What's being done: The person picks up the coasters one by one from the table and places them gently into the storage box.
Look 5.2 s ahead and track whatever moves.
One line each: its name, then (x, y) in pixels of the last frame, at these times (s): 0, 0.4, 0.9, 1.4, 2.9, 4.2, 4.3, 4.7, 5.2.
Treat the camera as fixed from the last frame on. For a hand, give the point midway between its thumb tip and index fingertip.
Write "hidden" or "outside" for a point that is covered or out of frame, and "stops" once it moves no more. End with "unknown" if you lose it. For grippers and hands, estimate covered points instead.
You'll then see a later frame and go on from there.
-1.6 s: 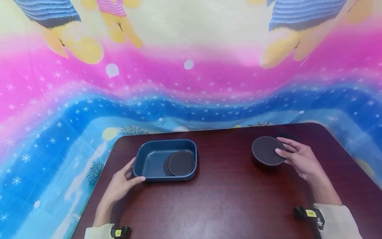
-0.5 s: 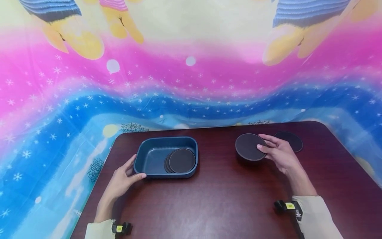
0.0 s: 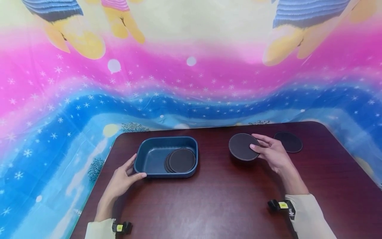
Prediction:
round dark brown coaster: (244, 147) (239, 148) (232, 148) (222, 147) (206, 151) (188, 151) (187, 151) (183, 152) (181, 154)
right hand: (252, 140) (247, 140) (241, 141) (231, 140) (214, 143) (195, 143) (194, 143) (190, 144) (187, 145)

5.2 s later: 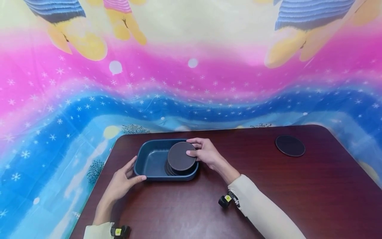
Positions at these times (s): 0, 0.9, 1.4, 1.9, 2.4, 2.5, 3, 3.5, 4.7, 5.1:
round dark brown coaster: (181, 156) (179, 159) (178, 160) (177, 164) stops
right hand: (187, 147) (184, 150) (183, 151) (186, 148) (215, 145) (222, 144) (257, 140) (284, 136) (294, 142) (292, 142)

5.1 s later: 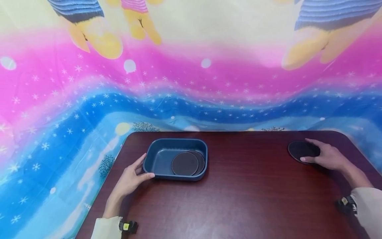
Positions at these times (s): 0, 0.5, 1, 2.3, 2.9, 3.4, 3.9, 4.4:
round dark brown coaster: (304, 152) (299, 155) (296, 156) (297, 159) (296, 157) (290, 156) (284, 155) (278, 154)
right hand: (307, 148) (304, 149) (300, 150) (303, 152) (304, 150) (299, 150) (290, 147) (285, 146)

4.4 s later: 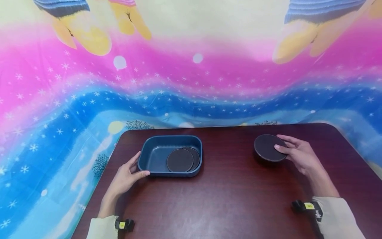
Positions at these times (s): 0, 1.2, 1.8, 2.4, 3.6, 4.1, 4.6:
round dark brown coaster: (270, 148) (255, 148) (248, 147) (238, 148) (218, 151) (211, 152) (203, 152)
right hand: (277, 140) (262, 140) (255, 139) (245, 139) (225, 142) (218, 143) (209, 144)

